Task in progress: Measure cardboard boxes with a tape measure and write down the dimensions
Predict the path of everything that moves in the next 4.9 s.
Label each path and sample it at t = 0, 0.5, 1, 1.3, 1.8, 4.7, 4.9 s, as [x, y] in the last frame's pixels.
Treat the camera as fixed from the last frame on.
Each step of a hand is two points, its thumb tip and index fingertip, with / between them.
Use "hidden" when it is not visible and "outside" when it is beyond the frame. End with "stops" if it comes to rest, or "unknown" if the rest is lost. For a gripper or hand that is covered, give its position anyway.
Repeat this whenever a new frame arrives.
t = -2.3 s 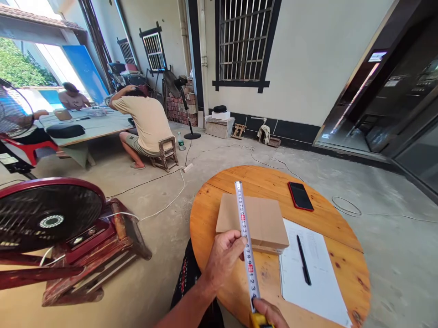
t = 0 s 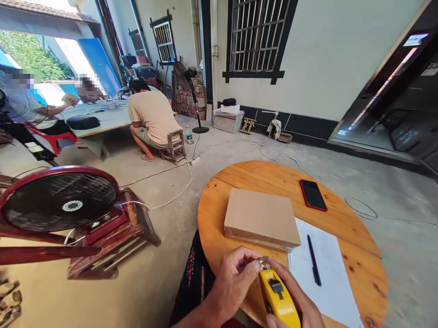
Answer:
yellow tape measure: [279, 297] [278, 297] [278, 297] [279, 299] [282, 294] [261, 199] [261, 199]
left hand: [262, 262]/[264, 265] [262, 262]/[264, 266] [262, 263]/[263, 267] [263, 265]/[264, 269] [259, 267]/[265, 266] [234, 242]/[226, 218] [231, 231]/[220, 217]

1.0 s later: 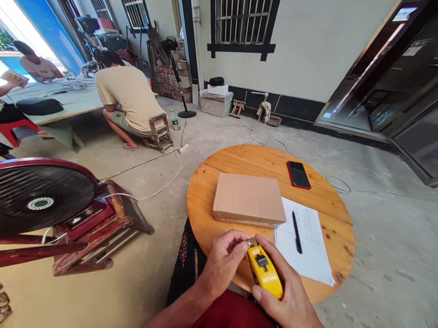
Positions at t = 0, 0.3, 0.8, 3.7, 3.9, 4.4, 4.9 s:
yellow tape measure: [265, 271] [266, 272] [268, 268] [250, 181] stops
brown cardboard box: [248, 200] [248, 200] [248, 200] [252, 201] [244, 199] [233, 189] [231, 190]
left hand: [250, 242]/[251, 245] [251, 244]/[252, 247] [248, 245]/[254, 243] [224, 224]/[216, 202] [221, 215]/[210, 201] [217, 205]/[208, 195] [212, 224]/[202, 210]

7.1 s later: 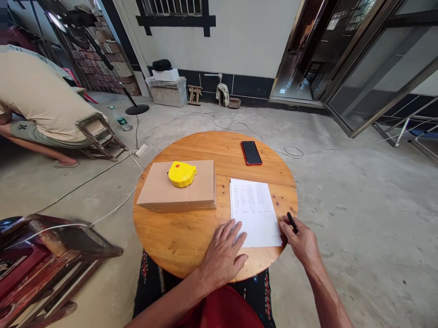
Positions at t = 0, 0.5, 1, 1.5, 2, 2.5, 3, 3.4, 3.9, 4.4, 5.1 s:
black pen: [292, 223] [285, 220] [282, 220] [272, 201] [261, 192] [303, 201] [277, 207] [265, 205] [262, 208] [259, 208] [259, 208]
left hand: [245, 256]/[246, 236] [246, 256]/[246, 235] [246, 257]/[246, 236] [245, 256]/[247, 237] [245, 255]/[246, 237] [244, 256]/[246, 238] [242, 231]/[247, 228] [239, 231]/[246, 226] [240, 230]/[247, 218] stops
right hand: [281, 221]/[282, 219] [276, 222]/[276, 220] [276, 224]/[275, 221] [271, 202]/[266, 196] [262, 198]/[259, 192] [307, 189]/[286, 196] [264, 199]/[259, 201] [247, 201]/[248, 205] [248, 204]/[247, 209] stops

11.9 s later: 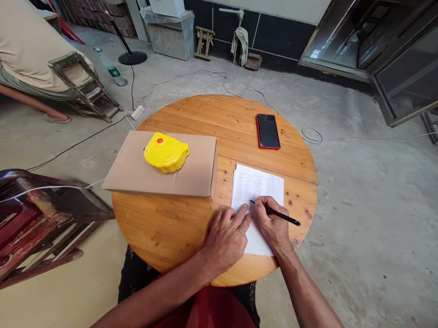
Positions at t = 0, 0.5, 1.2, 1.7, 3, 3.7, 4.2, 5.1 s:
yellow tape measure: [166, 152] [166, 152] [166, 152] [166, 152] [186, 153] [249, 215] [210, 319] outside
brown cardboard box: [164, 166] [164, 166] [164, 166] [164, 166] [166, 168] [180, 190] [147, 207] [147, 207]
black pen: [276, 213] [280, 213] [285, 213] [263, 215] stops
left hand: [239, 231]/[250, 215] [240, 231]/[251, 216] [240, 231]/[251, 217] [240, 230]/[251, 221] [116, 174]/[129, 159] [134, 223]/[130, 204] [163, 309]/[182, 274] [84, 300]/[93, 305]
right hand: [258, 201]/[256, 207] [259, 202]/[258, 208] [280, 202]/[274, 190] [284, 225]/[269, 206] [161, 168]/[187, 138] [260, 223]/[251, 205] outside/[204, 278] outside/[201, 321]

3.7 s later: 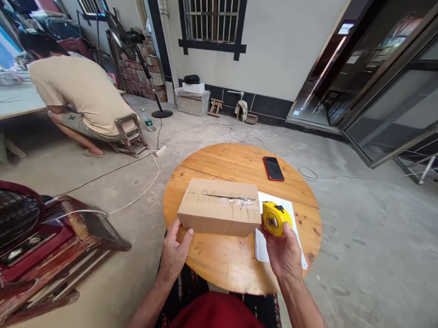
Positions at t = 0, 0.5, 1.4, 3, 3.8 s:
yellow tape measure: [276, 219] [263, 289] outside hidden [280, 194]
left hand: [191, 229]/[183, 217] [233, 277]/[235, 263] [194, 258]/[188, 272] [217, 223]/[222, 218] [216, 223]/[223, 217]
right hand: [285, 221]/[276, 212] [276, 320]/[252, 265] outside/[250, 312] unknown

